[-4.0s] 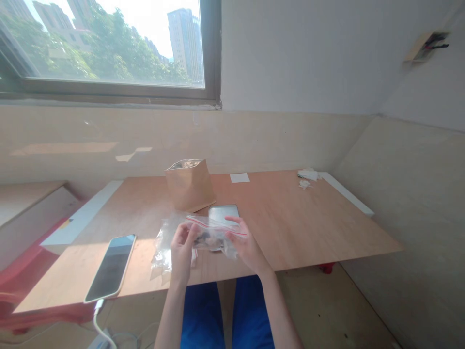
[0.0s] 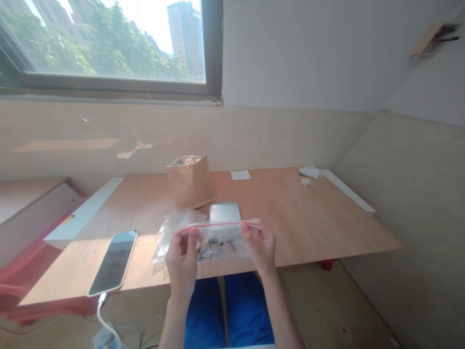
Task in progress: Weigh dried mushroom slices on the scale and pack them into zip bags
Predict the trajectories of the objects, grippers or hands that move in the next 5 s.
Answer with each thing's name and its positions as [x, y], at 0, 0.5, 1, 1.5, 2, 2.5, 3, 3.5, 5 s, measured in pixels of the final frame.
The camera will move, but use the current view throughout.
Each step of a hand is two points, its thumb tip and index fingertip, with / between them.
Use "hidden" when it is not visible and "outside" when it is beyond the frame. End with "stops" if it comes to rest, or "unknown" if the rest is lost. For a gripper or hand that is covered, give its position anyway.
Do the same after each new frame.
clear zip bag with red seal: [219, 241] [221, 240] [222, 242] [222, 243] [222, 244] [221, 243] [221, 239] [221, 248] [272, 217]
left hand: [194, 230]/[195, 235] [199, 230]/[201, 232] [204, 232]/[202, 232] [212, 234]/[212, 234] [212, 234]/[212, 233] [217, 235]/[216, 234] [221, 233]/[222, 231] [215, 231]/[215, 236] [182, 171]/[179, 170]
right hand: [241, 225]/[240, 229] [236, 226]/[234, 227] [238, 227]/[237, 232] [232, 231]/[231, 233] [232, 230]/[232, 235] [227, 230]/[227, 235] [226, 229]/[224, 232] [236, 227]/[225, 239] [257, 220]/[263, 211]

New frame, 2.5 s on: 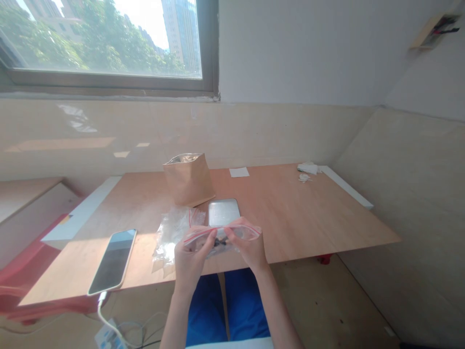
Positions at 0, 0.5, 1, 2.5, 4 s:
clear zip bag with red seal: [219, 239] [220, 236] [220, 244] [271, 213] [269, 203]
brown kraft paper pouch: [189, 180] [189, 180] [189, 180] [193, 181] [199, 200]
left hand: [216, 232]/[216, 231] [221, 230]/[221, 228] [214, 228]/[214, 233] [180, 169]/[176, 167] [197, 216]/[199, 211]
right hand: [226, 227]/[226, 231] [225, 225]/[224, 229] [235, 223]/[224, 236] [256, 217]/[262, 207] [192, 207]/[191, 201]

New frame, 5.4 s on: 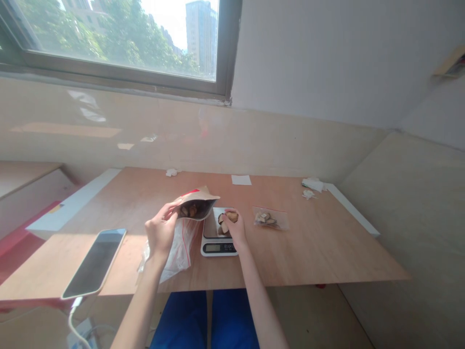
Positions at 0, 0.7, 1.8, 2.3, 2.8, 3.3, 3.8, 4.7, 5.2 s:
brown kraft paper pouch: [196, 204] [196, 206] [196, 207] [196, 206] [197, 206] [198, 205] [199, 203] [186, 182] [186, 182]
few dried mushroom slices: hidden hidden hidden hidden hidden [210, 224] [236, 228] [268, 245] [267, 244]
left hand: [178, 209]/[180, 203] [179, 212]/[180, 206] [179, 214]/[182, 207] [185, 221]/[187, 215] [185, 222]/[189, 215] [183, 211]/[185, 205] [181, 204]/[183, 199] [164, 174]/[162, 171] [169, 203]/[166, 200]
right hand: [223, 215]/[226, 212] [232, 206]/[228, 206] [228, 222]/[219, 218] [183, 213]/[179, 215] unknown

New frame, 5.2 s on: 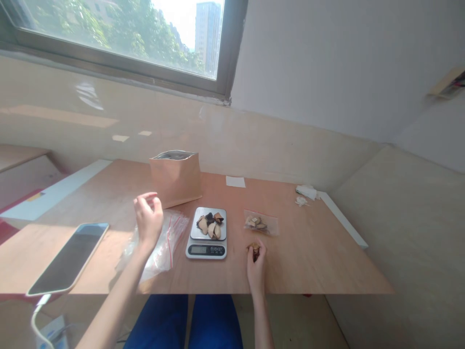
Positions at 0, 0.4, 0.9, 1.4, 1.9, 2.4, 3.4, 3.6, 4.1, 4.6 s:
clear zip bag with red seal: hidden hidden [150, 236] [185, 243] [177, 229] [184, 228] [177, 224] [180, 226] [179, 230] [179, 233]
handful of dried mushroom slices: [210, 225] [210, 225] [210, 225] [210, 225] [208, 224] [206, 216] [176, 226] [178, 228] [175, 237] [175, 242]
few dried mushroom slices: [254, 249] [253, 247] [251, 239] [249, 229] stops
right hand: [252, 247]/[256, 239] [248, 245]/[252, 244] [232, 223]/[234, 221] [211, 236]/[210, 248] [211, 235]/[211, 226] [206, 219]/[210, 207] [206, 222]/[207, 224] [193, 229]/[193, 229] [204, 220]/[199, 219] [209, 221]/[203, 217]

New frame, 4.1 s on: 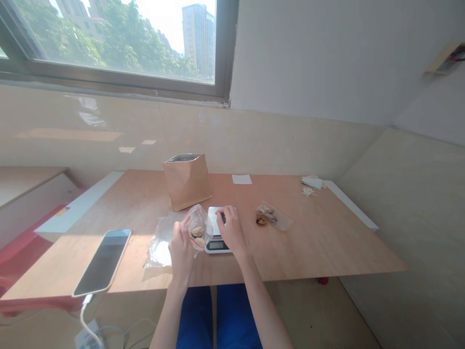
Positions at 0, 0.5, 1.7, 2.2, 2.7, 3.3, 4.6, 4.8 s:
clear zip bag with red seal: [197, 228] [197, 231] [206, 240] [211, 247] [203, 233] [215, 236] [217, 244] [219, 244]
handful of dried mushroom slices: [197, 233] [198, 237] [207, 242] hidden hidden [220, 240] [224, 248] [225, 249]
left hand: [185, 224]/[192, 223] [183, 224]/[190, 221] [190, 231]/[198, 232] [202, 226]/[208, 220] [189, 226]/[193, 219] [189, 223]/[191, 220] [185, 228]/[187, 231] [184, 229]/[186, 231]
right hand: [218, 217]/[213, 217] [222, 218]/[216, 215] [224, 208]/[224, 201] [207, 224]/[204, 224] [209, 239]/[219, 213] [230, 223]/[225, 225] [254, 222]/[241, 234] [254, 222]/[242, 236]

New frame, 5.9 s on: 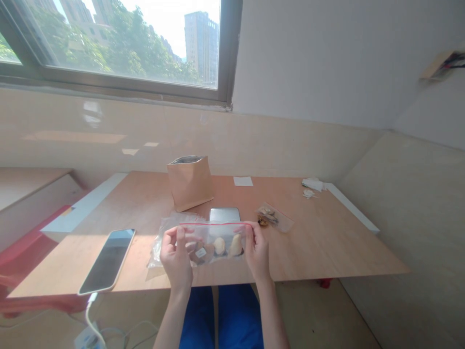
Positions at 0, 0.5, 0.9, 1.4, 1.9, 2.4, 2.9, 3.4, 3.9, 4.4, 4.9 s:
clear zip bag with red seal: [216, 242] [216, 243] [220, 242] [221, 241] [223, 243] [222, 244] [223, 251] [222, 252] [222, 251] stops
handful of dried mushroom slices: [220, 246] [220, 247] [228, 244] [227, 243] [229, 244] [227, 246] [228, 254] [226, 254] [225, 255] [223, 253] [231, 254]
left hand: [182, 226]/[184, 231] [184, 226]/[185, 231] [197, 227]/[196, 231] [197, 228]/[198, 232] [202, 232]/[202, 231] [206, 236]/[205, 234] [212, 241]/[212, 242] [213, 241]/[213, 242] [218, 242]/[218, 241] [217, 239]/[216, 238] [209, 228]/[218, 239]
right hand: [247, 226]/[239, 228] [244, 226]/[239, 233] [247, 225]/[244, 229] [241, 227]/[239, 228] [243, 228]/[241, 230] [234, 233]/[233, 236] [236, 236]/[235, 240] [231, 237]/[232, 243] [225, 238]/[225, 241] [222, 236]/[221, 240] [250, 227]/[236, 239]

